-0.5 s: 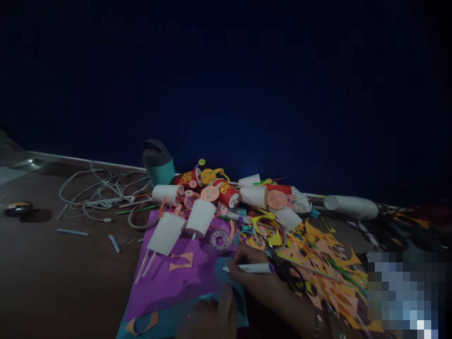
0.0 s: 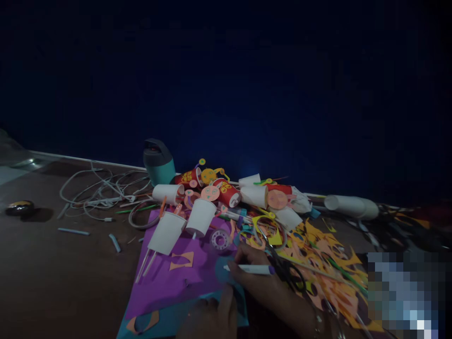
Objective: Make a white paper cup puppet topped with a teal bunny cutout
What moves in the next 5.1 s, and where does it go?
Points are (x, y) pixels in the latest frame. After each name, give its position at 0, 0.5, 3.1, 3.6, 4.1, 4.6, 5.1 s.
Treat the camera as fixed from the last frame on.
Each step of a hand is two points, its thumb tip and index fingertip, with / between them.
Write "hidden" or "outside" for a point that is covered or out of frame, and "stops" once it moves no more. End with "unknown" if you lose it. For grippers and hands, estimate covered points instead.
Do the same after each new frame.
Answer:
white marker with purple end: (250, 269) (250, 267) (257, 261) (258, 261) (286, 228) (332, 200) (301, 214)
right hand: (231, 265)/(239, 270) (230, 264)/(238, 269) (241, 256)/(248, 263) (242, 258)/(249, 264) (281, 215)/(282, 227) (344, 193)/(340, 198) (297, 202)/(300, 216)

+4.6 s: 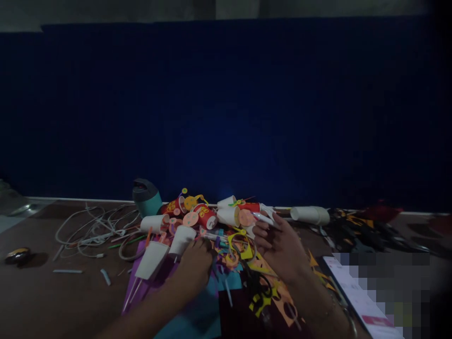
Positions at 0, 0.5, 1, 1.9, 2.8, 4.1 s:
white marker with purple end: (264, 219) (250, 231) (249, 250) (230, 257) hidden hidden
teal paper bunny cutout: hidden hidden hidden (222, 266) (222, 263) (209, 266)
large teal paper sheet: (198, 317) (198, 317) (198, 317) (198, 317) (213, 328) (212, 322)
purple paper sheet: (155, 284) (155, 284) (155, 284) (155, 285) (162, 293) (168, 297)
left hand: (207, 260)/(215, 256) (214, 245)/(217, 244) (229, 266)/(226, 267) (197, 269)/(210, 259) (220, 317)/(229, 286) (199, 329)/(205, 317)
right hand: (271, 213)/(268, 217) (246, 222)/(250, 233) (235, 246)/(243, 256) (227, 264)/(218, 250) (238, 265)/(231, 257) (221, 242)/(218, 245)

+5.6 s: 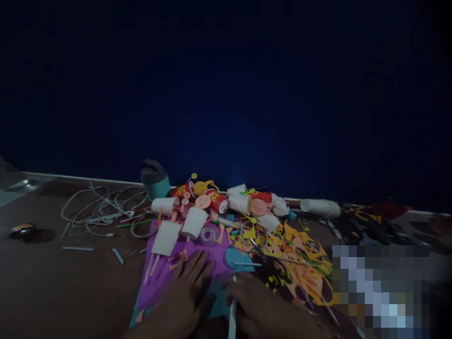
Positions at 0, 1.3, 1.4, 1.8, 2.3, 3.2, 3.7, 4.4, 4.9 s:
white marker with purple end: (232, 313) (269, 295) (270, 293) (270, 263) (263, 281) (259, 284) (257, 281) (257, 277) (260, 280)
large teal paper sheet: (218, 299) (231, 291) stops
purple paper sheet: (173, 274) (184, 270) (184, 269) stops
left hand: (207, 292)/(216, 263) (222, 286)/(231, 261) (225, 285)/(232, 259) (225, 286)/(234, 262) (221, 287)/(234, 262) unknown
right hand: (242, 314)/(224, 305) (252, 280)/(256, 279) (253, 278)/(258, 279) (255, 250)/(248, 262) (245, 280)/(254, 282) (243, 285)/(252, 288) (240, 281)/(249, 285) (240, 275)/(247, 278) (244, 276)/(250, 279)

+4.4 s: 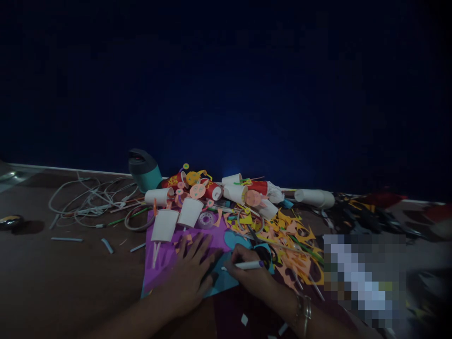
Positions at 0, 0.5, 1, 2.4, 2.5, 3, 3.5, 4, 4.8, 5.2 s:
white marker with purple end: (244, 266) (247, 268) (249, 270) (251, 271) (251, 271) (249, 267) (250, 266) (252, 267) stops
right hand: (227, 264)/(234, 266) (232, 264)/(237, 268) (236, 268)/(241, 270) (238, 272)/(245, 274) (238, 272)/(245, 274) (236, 265)/(244, 269) (235, 260)/(242, 267) (236, 261)/(243, 267) (242, 269)/(247, 270) (241, 272)/(247, 274)

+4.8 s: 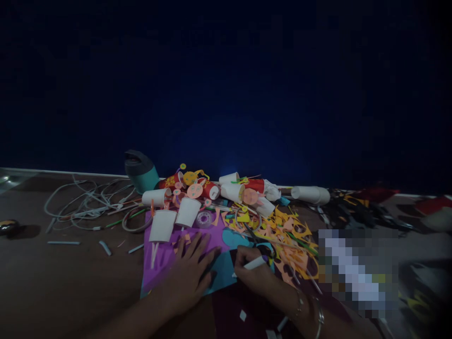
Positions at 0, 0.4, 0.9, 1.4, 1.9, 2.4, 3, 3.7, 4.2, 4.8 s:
right hand: (240, 266)/(245, 267) (239, 269)/(245, 271) (233, 270)/(241, 272) (231, 269)/(238, 273) (229, 266)/(237, 269) (233, 269)/(242, 273) (237, 264)/(244, 267) (236, 260)/(243, 263) (236, 259)/(243, 263) (240, 266)/(246, 267)

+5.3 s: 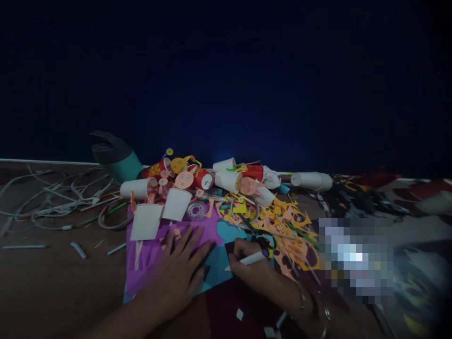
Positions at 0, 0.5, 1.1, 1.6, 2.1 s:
right hand: (233, 257)/(242, 261) (232, 259)/(242, 264) (230, 255)/(240, 262) (226, 263)/(235, 266) (226, 266)/(236, 268)

